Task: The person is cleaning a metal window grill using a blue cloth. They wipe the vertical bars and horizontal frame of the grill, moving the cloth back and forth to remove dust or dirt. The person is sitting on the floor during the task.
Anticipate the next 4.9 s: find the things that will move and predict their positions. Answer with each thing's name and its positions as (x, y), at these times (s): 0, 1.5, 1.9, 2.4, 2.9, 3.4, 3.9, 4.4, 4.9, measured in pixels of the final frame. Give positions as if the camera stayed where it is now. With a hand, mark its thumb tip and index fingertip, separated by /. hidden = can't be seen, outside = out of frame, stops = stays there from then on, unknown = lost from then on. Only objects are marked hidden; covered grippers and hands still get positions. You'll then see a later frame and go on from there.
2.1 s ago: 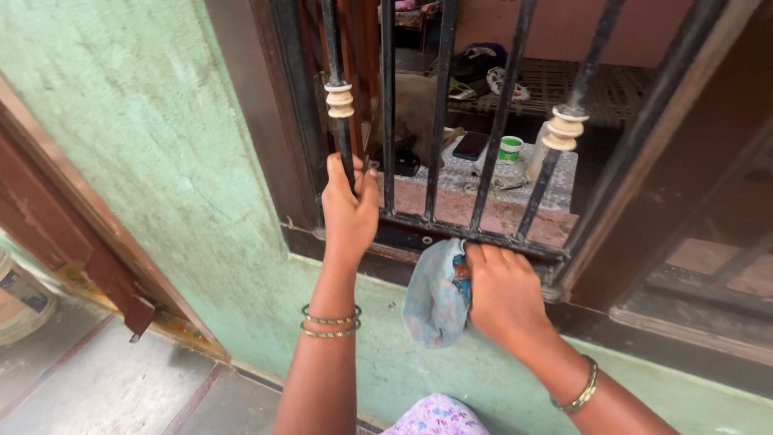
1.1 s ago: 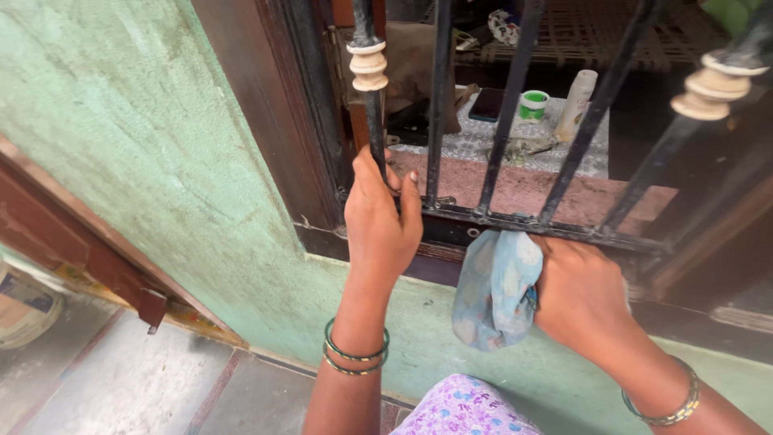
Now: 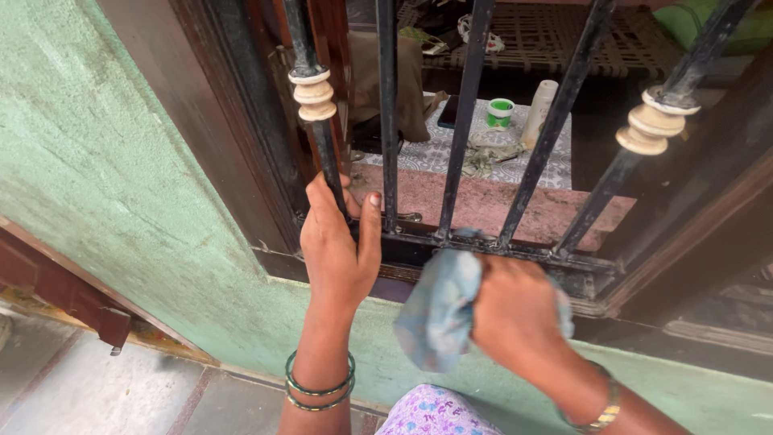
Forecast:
blue patterned cloth: (442, 307) (482, 184) (436, 81) (395, 173) (408, 241) (418, 254) (434, 253) (433, 235) (450, 42)
left hand: (372, 194)/(345, 176) (367, 200)/(340, 181) (363, 201)/(335, 175) (385, 219)/(332, 169) (410, 239)/(337, 178) (392, 222)/(337, 180) (393, 219)/(338, 179) (392, 210)/(338, 184) (378, 217)/(325, 172)
right hand: (470, 308)/(472, 267) (476, 160)/(543, 114) (482, 41)/outside (407, 166)/(450, 110) (426, 233)/(428, 210) (461, 284)/(445, 254) (501, 293)/(484, 241) (477, 226)/(504, 188) (291, 36)/outside

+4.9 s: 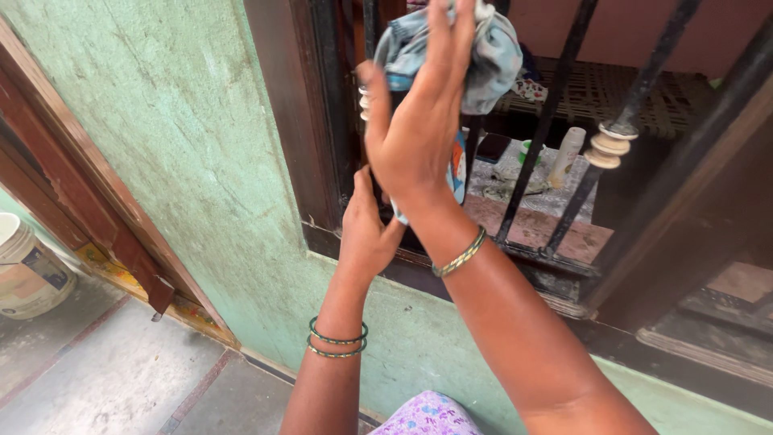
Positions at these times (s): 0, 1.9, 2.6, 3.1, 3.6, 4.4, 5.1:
blue patterned cloth: (469, 73) (441, 66) (386, 142) (372, 167) (374, 183) (442, 171) (505, 34)
left hand: (409, 206)/(374, 165) (424, 206)/(379, 169) (415, 213)/(375, 165) (402, 216)/(367, 162) (387, 236)/(355, 171) (459, 236)/(403, 179) outside
right hand: (376, 61)/(441, 4) outside (383, 33)/outside (378, 179)/(363, 143) (374, 193)/(368, 159) (434, 187)/(435, 152) (654, 48)/outside

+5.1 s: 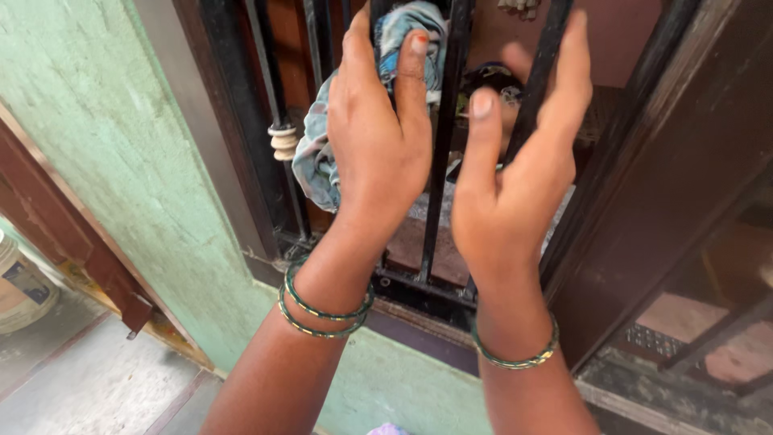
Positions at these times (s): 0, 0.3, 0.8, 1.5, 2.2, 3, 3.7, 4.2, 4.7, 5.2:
blue patterned cloth: (384, 85) (377, 117) (374, 228) (309, 131) (332, 230) (402, 130) (383, 123) (378, 238) (449, 57) (441, 163)
left hand: (415, 44)/(369, 14) (403, 99)/(365, 62) (360, 222)/(335, 191) (333, 123)/(309, 75) (304, 186)/(277, 152) (402, 2)/(361, 4) (392, 66)/(383, 80) (385, 225)/(373, 215) (477, 5)/(429, 2) (460, 129)/(441, 136)
right hand: (499, 109)/(565, 53) (479, 90)/(527, 50) (462, 102)/(526, 51) (460, 103)/(526, 55) (455, 109)/(529, 58) (453, 104)/(530, 49) (455, 109)/(527, 60) (506, 107)/(529, 57) (520, 135)/(533, 83) (520, 156)/(545, 103)

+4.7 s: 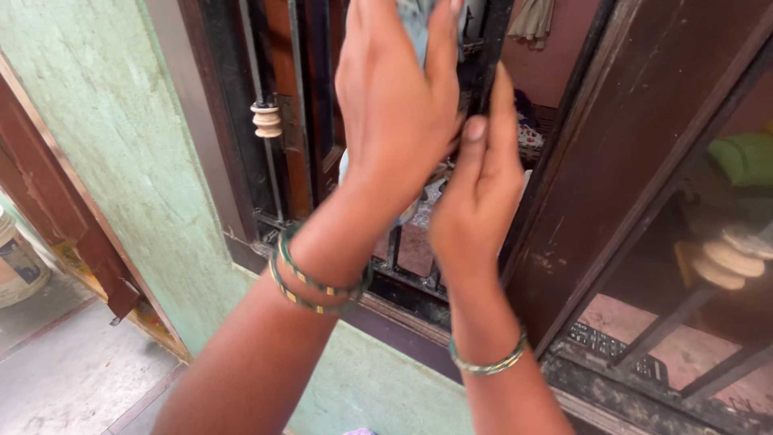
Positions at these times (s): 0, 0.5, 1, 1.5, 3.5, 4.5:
blue patterned cloth: (413, 42) (405, 144) (380, 249) hidden (291, 117) (287, 80)
left hand: outside (422, 112)/(406, 119) (377, 235)/(375, 200) unknown
right hand: (474, 118)/(487, 72) (473, 139)/(497, 90) (465, 146)/(494, 96) (468, 148)/(497, 95) (464, 169)/(490, 127) (453, 158)/(484, 115)

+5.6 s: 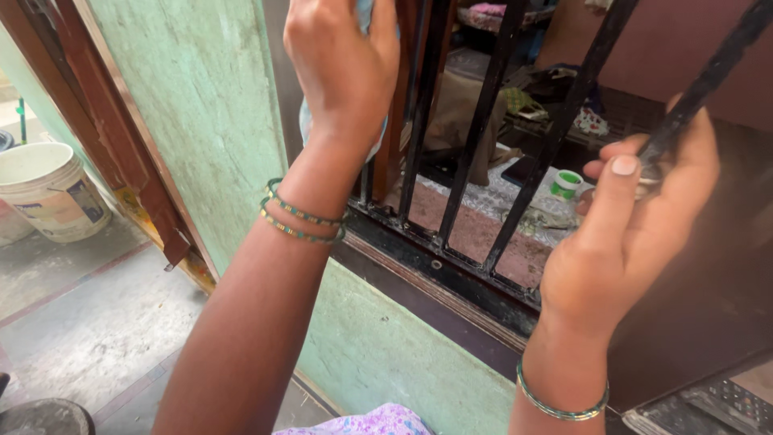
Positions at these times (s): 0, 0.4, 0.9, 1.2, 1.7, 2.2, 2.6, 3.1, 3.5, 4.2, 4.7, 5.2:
blue patterned cloth: (360, 54) (355, 139) (356, 218) (343, 188) (317, 128) (423, 158) (430, 127) (392, 222) (487, 190) (461, 201) (455, 245) (449, 249)
left hand: outside (364, 67)/(351, 65) (359, 200)/(355, 190) (386, 28)/(384, 23) (391, 80)/(384, 76) outside (443, 74)/(418, 83) (410, 161)/(381, 174) outside (480, 164)/(456, 170) (458, 228)/(436, 197) (450, 238)/(433, 202)
right hand: (624, 165)/(676, 117) (620, 165)/(674, 118) (622, 157)/(673, 112) (620, 157)/(676, 113) (620, 168)/(673, 116) (620, 163)/(679, 112) (616, 163)/(671, 117) (604, 166)/(665, 113) (614, 163)/(669, 120) (562, 221)/(662, 167) (512, 283)/(521, 264) (432, 332)/(456, 307)

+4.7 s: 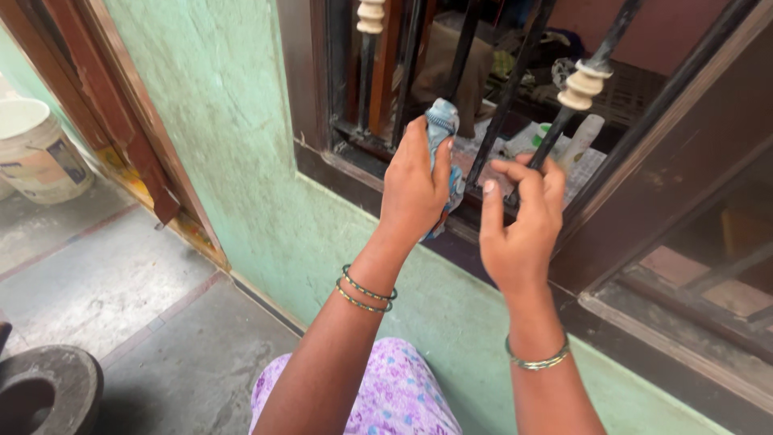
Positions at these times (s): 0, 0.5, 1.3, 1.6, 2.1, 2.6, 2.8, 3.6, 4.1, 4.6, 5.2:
blue patterned cloth: (444, 157) (439, 161) (415, 195) (427, 195) (383, 169) (396, 177) (450, 207) (382, 165) (441, 206) (427, 195) (386, 166)
left hand: (447, 141)/(428, 115) (440, 150)/(425, 121) (392, 184)/(371, 178) (430, 217)/(414, 177) (375, 163)/(366, 148) (381, 189)/(388, 158) (436, 219)/(441, 186) (369, 169)/(369, 148) (427, 223)/(430, 187) (409, 194)/(405, 174) (380, 180)/(375, 150)
right hand: (492, 183)/(500, 166) (423, 235)/(445, 210) (450, 228)/(444, 204) (443, 223)/(449, 195) (389, 192)/(400, 166) (415, 209)/(416, 178) (461, 237)/(464, 207) (386, 185)/(392, 156) (454, 232)/(457, 204) (439, 219)/(445, 188) (396, 191)/(403, 165)

